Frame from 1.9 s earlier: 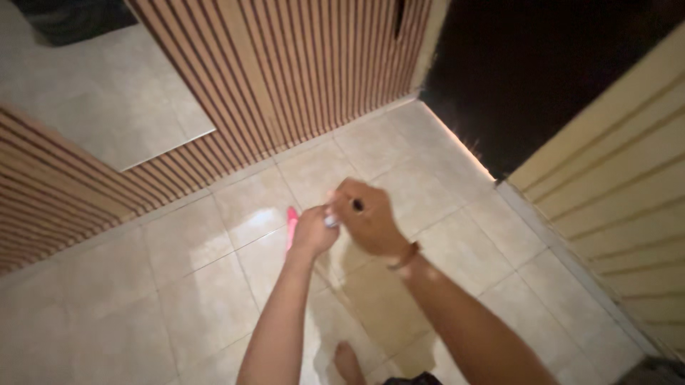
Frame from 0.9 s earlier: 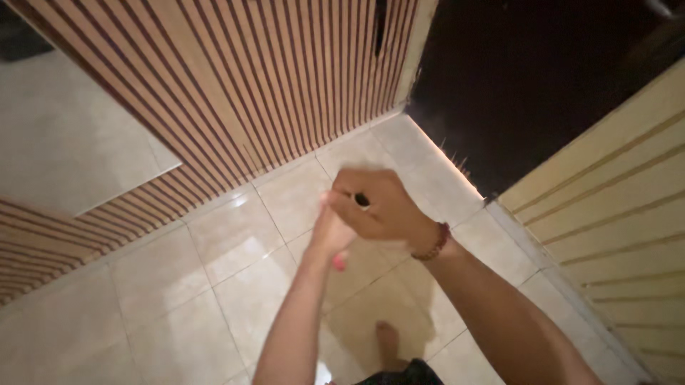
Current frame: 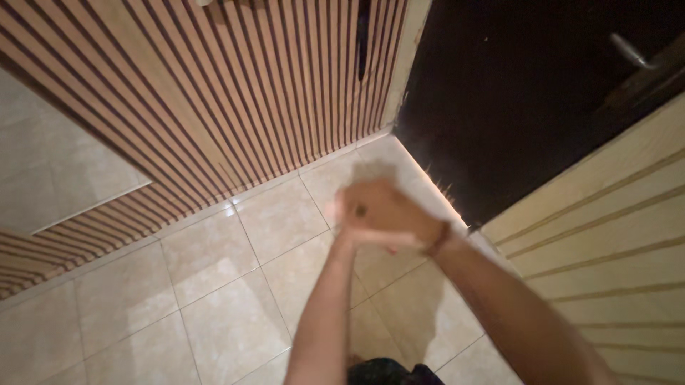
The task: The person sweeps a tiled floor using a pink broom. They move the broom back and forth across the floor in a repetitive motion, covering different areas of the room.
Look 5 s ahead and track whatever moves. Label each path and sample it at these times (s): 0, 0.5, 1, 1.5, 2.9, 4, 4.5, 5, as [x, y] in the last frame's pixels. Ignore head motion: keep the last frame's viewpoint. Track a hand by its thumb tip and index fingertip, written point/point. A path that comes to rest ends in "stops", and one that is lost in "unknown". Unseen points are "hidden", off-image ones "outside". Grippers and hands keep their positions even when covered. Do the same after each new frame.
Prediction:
pink broom with long handle: [367, 219] [277, 230] [264, 225] [287, 210] [276, 190] [132, 280] outside outside
left hand: [387, 205]/[389, 192] [315, 214]/[314, 213] [317, 201]/[316, 193] [319, 193]/[317, 171] [303, 175]/[306, 168] [180, 269]/[171, 261] [118, 335]/[125, 341] outside
right hand: [342, 209]/[349, 213] [299, 178]/[303, 191] [299, 144]/[306, 164] [236, 184]/[253, 189] [248, 132]/[267, 158] [156, 249]/[167, 259] outside outside

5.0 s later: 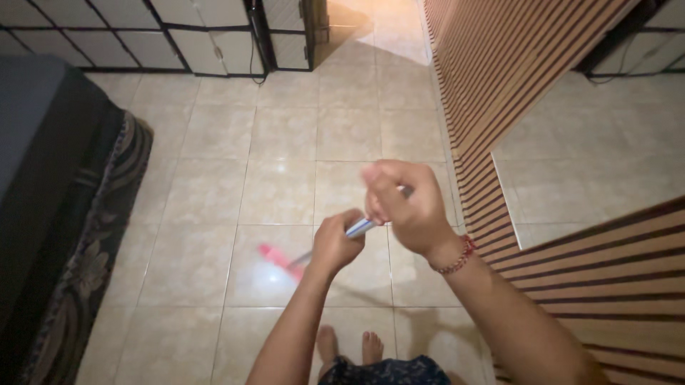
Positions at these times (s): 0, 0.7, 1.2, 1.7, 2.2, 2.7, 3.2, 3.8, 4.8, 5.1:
pink broom with long handle: [326, 246] [178, 210] [176, 189] [191, 141] [157, 167] [182, 121] [97, 137] [136, 78] [142, 43] [143, 22]
left hand: [360, 230]/[362, 225] [245, 193]/[250, 186] [229, 189]/[236, 182] [239, 146]/[241, 135] [210, 170]/[215, 164] [219, 131]/[229, 129] [162, 149]/[163, 148] [166, 98]/[176, 102] [194, 72]/[192, 59] [193, 46]/[196, 39]
right hand: [371, 180]/[383, 210] [180, 110]/[188, 138] [148, 137]/[167, 158] [161, 88]/[177, 106] [166, 103]/[177, 122] [111, 101]/[131, 107] [103, 83]/[111, 100] [54, 72]/[75, 79] outside/[99, 10] outside

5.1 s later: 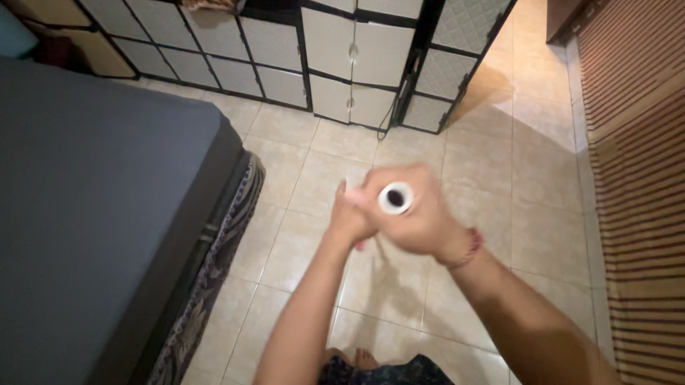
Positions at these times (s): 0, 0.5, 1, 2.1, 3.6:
pink broom with long handle: [359, 214] [297, 175] [328, 142] [321, 75] outside
left hand: [391, 210]/[392, 195] [333, 189]/[331, 188] [349, 153]/[355, 148] [344, 94]/[348, 77] outside
right hand: [352, 200]/[368, 218] [319, 163]/[331, 182] [269, 121]/[282, 130] [264, 51]/[284, 61] outside

